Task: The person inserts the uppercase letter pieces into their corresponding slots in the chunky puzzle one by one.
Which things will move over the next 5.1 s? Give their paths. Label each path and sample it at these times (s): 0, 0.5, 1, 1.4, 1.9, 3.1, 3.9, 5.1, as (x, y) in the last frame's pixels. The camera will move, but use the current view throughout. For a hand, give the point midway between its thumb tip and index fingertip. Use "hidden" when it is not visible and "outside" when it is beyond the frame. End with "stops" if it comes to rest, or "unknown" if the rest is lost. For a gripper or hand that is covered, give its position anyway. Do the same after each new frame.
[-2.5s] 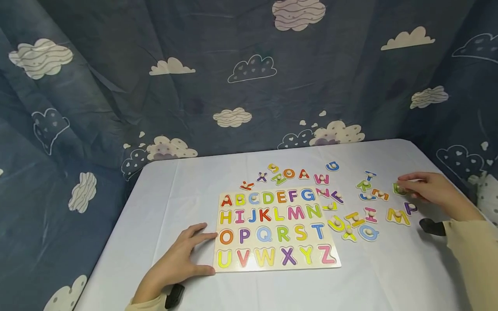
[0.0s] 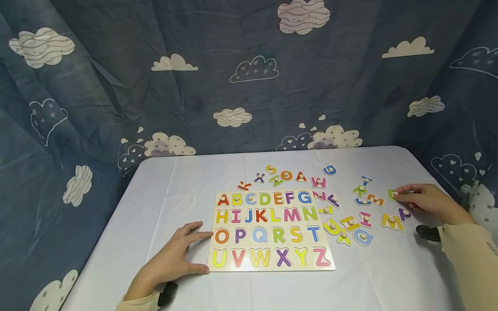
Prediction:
green letter D piece: (393, 194) (389, 193) (385, 189) (379, 186) (364, 183) (315, 184) (286, 186) (264, 198)
right hand: (402, 194) (399, 192) (393, 188) (388, 185) (372, 181) (321, 183) (293, 184) (271, 196)

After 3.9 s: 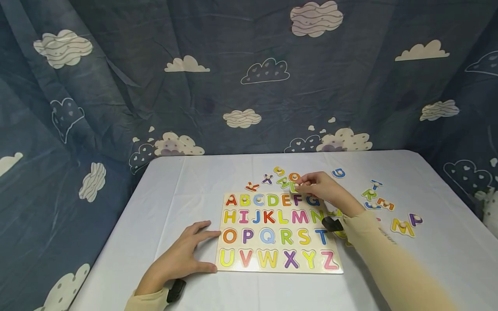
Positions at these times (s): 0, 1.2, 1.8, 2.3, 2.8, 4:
green letter D piece: (294, 187) (272, 199) stops
right hand: (302, 186) (279, 197) (279, 199) (280, 200) (280, 200) (311, 192)

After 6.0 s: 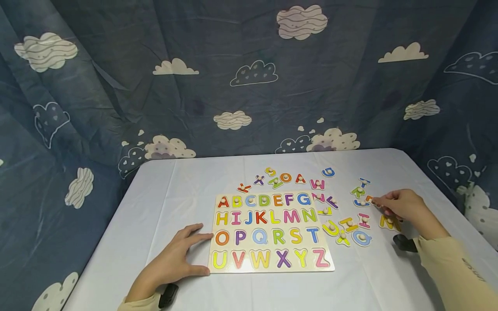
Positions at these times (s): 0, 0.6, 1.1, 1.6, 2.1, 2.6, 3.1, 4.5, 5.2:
orange letter E piece: hidden hidden (372, 197) (371, 195) (371, 194) (372, 192) (355, 188) (308, 189) (284, 197)

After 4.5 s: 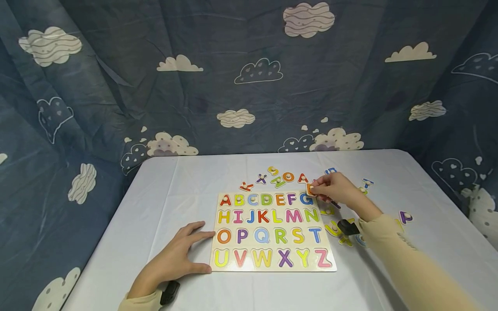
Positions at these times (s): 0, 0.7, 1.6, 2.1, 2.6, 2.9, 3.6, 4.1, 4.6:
orange letter E piece: (311, 189) (287, 197) (280, 199) stops
right hand: (317, 190) (294, 196) (286, 199) (286, 199) (286, 199) (287, 198) (296, 190) (303, 187) (313, 185)

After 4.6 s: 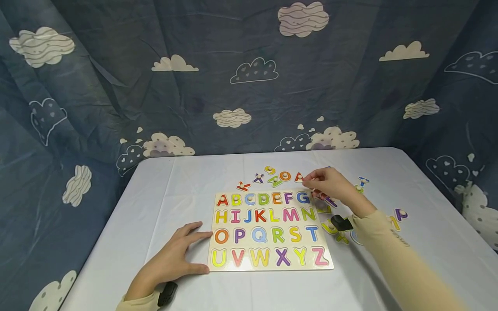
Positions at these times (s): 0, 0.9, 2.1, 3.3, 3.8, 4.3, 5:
purple letter F piece: (330, 201) (331, 200) (331, 200) (334, 199) (332, 196) (323, 194) (305, 192)
right hand: (310, 184) (336, 195) (336, 201) (339, 201) (338, 197) (329, 194) (311, 192)

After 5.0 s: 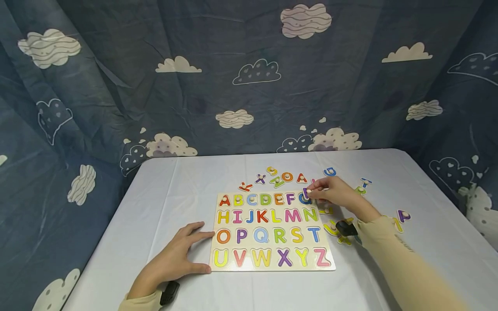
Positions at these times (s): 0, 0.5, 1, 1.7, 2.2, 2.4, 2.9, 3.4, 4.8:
purple letter F piece: (307, 193) (296, 196) (291, 198) stops
right hand: (313, 193) (302, 196) (298, 198) (297, 198) (317, 183) (327, 175) (335, 171) (336, 172) (338, 176)

